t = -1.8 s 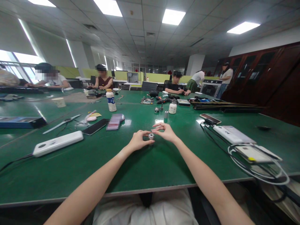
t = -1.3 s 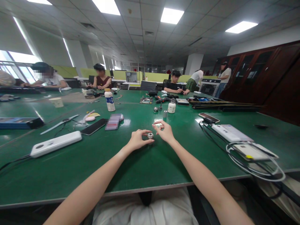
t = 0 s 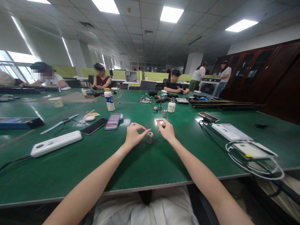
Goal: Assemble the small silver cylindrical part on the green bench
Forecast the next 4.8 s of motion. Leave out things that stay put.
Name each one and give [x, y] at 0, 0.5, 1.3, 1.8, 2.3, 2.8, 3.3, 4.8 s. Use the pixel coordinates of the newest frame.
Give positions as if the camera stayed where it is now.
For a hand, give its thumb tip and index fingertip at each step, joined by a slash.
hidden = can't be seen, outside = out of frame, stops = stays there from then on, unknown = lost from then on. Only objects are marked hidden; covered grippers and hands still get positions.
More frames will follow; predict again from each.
left hand: [149, 129]/[147, 131] [153, 141]/[151, 131] [152, 140]/[153, 134] [152, 140]/[153, 135] [152, 140]/[153, 134] [152, 140]/[153, 133] [152, 140]/[153, 134] [144, 130]/[144, 130]
right hand: [158, 122]/[156, 123] [149, 133]/[149, 127] [150, 132]/[149, 128] [149, 133]/[149, 129] [150, 130]/[150, 126] [155, 128]/[156, 126] [149, 132]/[150, 130] [165, 122]/[166, 125]

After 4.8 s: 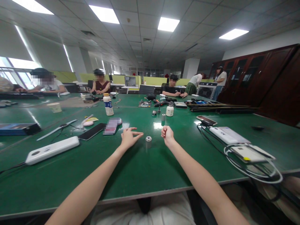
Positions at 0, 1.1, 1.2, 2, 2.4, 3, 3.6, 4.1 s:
left hand: [143, 135]/[142, 135] [151, 142]/[150, 134] [151, 144]/[150, 136] [151, 144]/[150, 140] [151, 144]/[151, 140] [151, 141]/[150, 136] [140, 135]/[140, 134] [150, 139]/[149, 136]
right hand: [163, 126]/[165, 130] [160, 128]/[161, 131] [158, 129]/[158, 132] [154, 134]/[155, 131] [151, 134]/[152, 131] [155, 125]/[156, 128] [159, 125]/[159, 126] [156, 126]/[157, 127]

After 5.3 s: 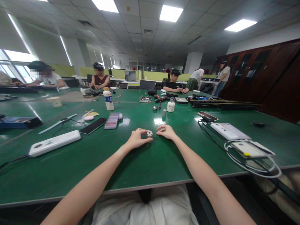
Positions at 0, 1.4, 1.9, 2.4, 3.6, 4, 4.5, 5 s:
left hand: [152, 140]/[152, 134] [145, 129]/[145, 128] [149, 132]/[150, 132] [150, 131]/[150, 131] [152, 138]/[152, 135] stops
right hand: [156, 133]/[157, 130] [161, 123]/[156, 124] [160, 124]/[160, 131] [158, 126]/[157, 132] [149, 131]/[149, 127] [152, 127]/[152, 124] [155, 130]/[155, 128] [148, 133]/[148, 131]

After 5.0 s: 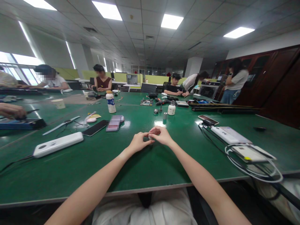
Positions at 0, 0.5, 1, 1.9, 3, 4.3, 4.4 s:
right hand: [149, 136]/[149, 133] [150, 135]/[149, 134] [150, 133]/[151, 131] [157, 138]/[155, 135] [149, 135]/[149, 133] stops

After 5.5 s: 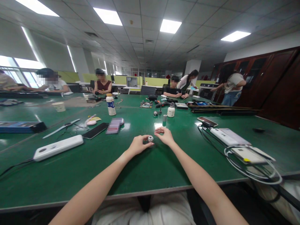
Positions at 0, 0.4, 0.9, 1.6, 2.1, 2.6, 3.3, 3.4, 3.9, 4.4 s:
right hand: [155, 135]/[154, 132] [156, 139]/[155, 137] [149, 135]/[150, 134] [148, 137]/[149, 135] [150, 139]/[148, 136] [150, 138]/[148, 135] [150, 138]/[148, 136] [150, 138]/[148, 136] [150, 138]/[148, 136] [153, 133]/[154, 132]

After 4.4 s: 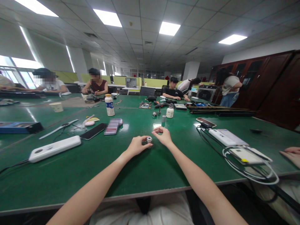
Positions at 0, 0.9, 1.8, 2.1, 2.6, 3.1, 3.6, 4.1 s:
right hand: [152, 134]/[153, 132] [149, 136]/[149, 135] [148, 138]/[148, 136] [147, 138]/[148, 137] [149, 139]/[146, 136] [149, 139]/[146, 135] [149, 138]/[148, 136] [149, 136]/[148, 135]

